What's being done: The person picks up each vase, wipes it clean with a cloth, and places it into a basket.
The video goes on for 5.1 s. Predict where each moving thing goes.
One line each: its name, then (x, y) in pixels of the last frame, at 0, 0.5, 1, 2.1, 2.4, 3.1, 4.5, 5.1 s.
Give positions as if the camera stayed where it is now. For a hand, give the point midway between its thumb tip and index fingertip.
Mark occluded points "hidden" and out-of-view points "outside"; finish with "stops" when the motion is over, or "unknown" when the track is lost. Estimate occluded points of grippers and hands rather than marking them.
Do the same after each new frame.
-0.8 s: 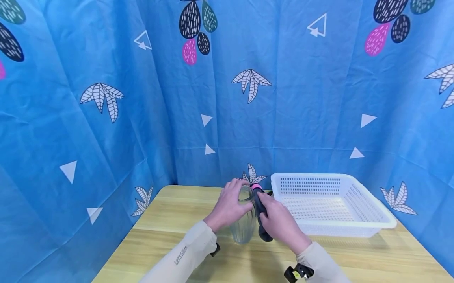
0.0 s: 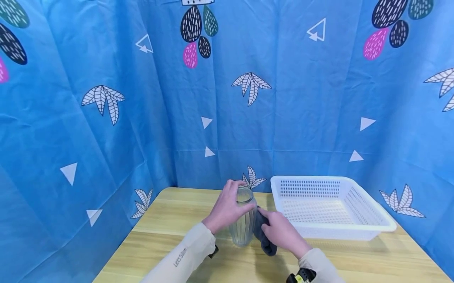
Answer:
dark grey cloth with pink trim: (264, 234) (261, 225) (260, 242) (258, 244) (261, 235) (260, 227) (259, 225) (261, 229)
right hand: (257, 216) (257, 209) (254, 224) (253, 228) (255, 218) (255, 213) stops

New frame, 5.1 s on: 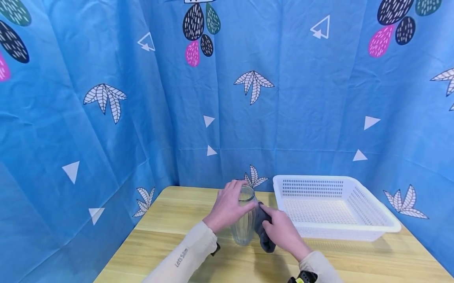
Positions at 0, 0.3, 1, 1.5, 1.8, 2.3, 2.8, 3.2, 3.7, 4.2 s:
dark grey cloth with pink trim: (263, 229) (264, 216) (262, 242) (264, 220) (264, 219) (262, 242) (266, 213) (262, 219) (262, 244) (262, 241)
right hand: (259, 213) (261, 201) (256, 227) (260, 204) (259, 204) (256, 225) (263, 198) (259, 206) (255, 226) (257, 222)

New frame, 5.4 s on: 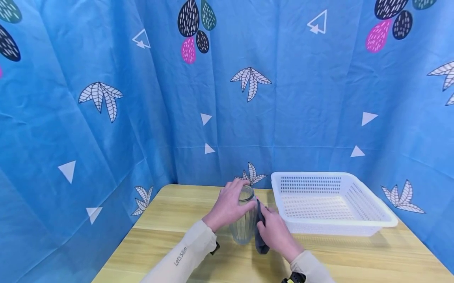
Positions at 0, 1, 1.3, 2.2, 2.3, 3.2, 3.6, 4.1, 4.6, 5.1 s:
dark grey cloth with pink trim: (260, 230) (261, 217) (261, 236) (262, 216) (260, 217) (264, 231) (264, 219) (263, 244) (265, 226) (263, 221)
right hand: (256, 212) (257, 199) (255, 216) (257, 199) (256, 200) (257, 212) (257, 201) (256, 230) (257, 206) (256, 201)

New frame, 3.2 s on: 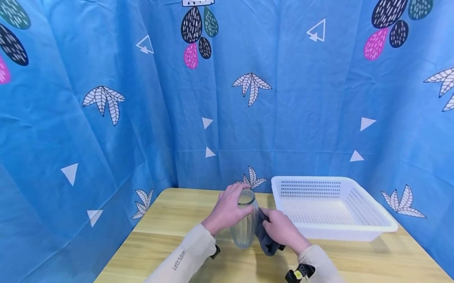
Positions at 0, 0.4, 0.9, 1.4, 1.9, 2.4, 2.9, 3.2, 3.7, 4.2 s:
dark grey cloth with pink trim: (265, 234) (264, 221) (263, 247) (265, 229) (263, 223) (263, 245) (264, 228) (265, 218) (261, 221) (262, 241)
right hand: (257, 215) (258, 204) (256, 233) (258, 208) (257, 204) (255, 230) (258, 208) (261, 200) (256, 209) (257, 227)

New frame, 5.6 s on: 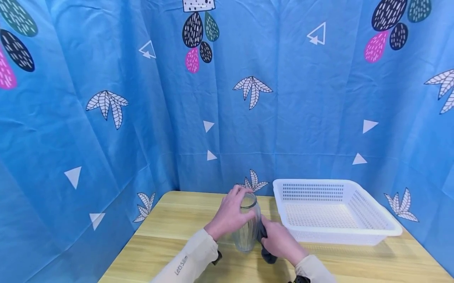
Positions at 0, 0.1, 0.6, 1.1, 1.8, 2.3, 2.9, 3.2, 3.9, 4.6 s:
dark grey cloth with pink trim: (265, 244) (264, 246) (265, 227) (264, 223) (267, 239) (266, 219) (266, 250) (266, 244) (265, 224) (266, 245)
right hand: (259, 227) (258, 230) (260, 213) (259, 210) (260, 225) (261, 207) (260, 234) (259, 230) (259, 211) (261, 231)

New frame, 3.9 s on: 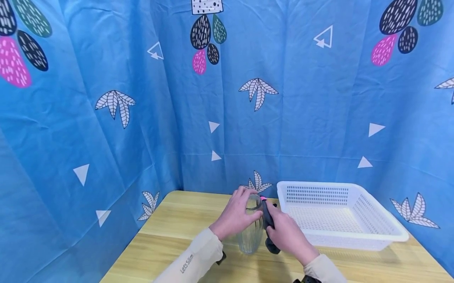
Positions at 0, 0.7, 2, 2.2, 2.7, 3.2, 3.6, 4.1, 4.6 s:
dark grey cloth with pink trim: (269, 226) (269, 247) (268, 251) (269, 245) (270, 221) (268, 228) (269, 248) (271, 226) (269, 220)
right hand: (263, 213) (264, 233) (261, 234) (262, 231) (265, 208) (263, 216) (262, 232) (266, 211) (264, 208)

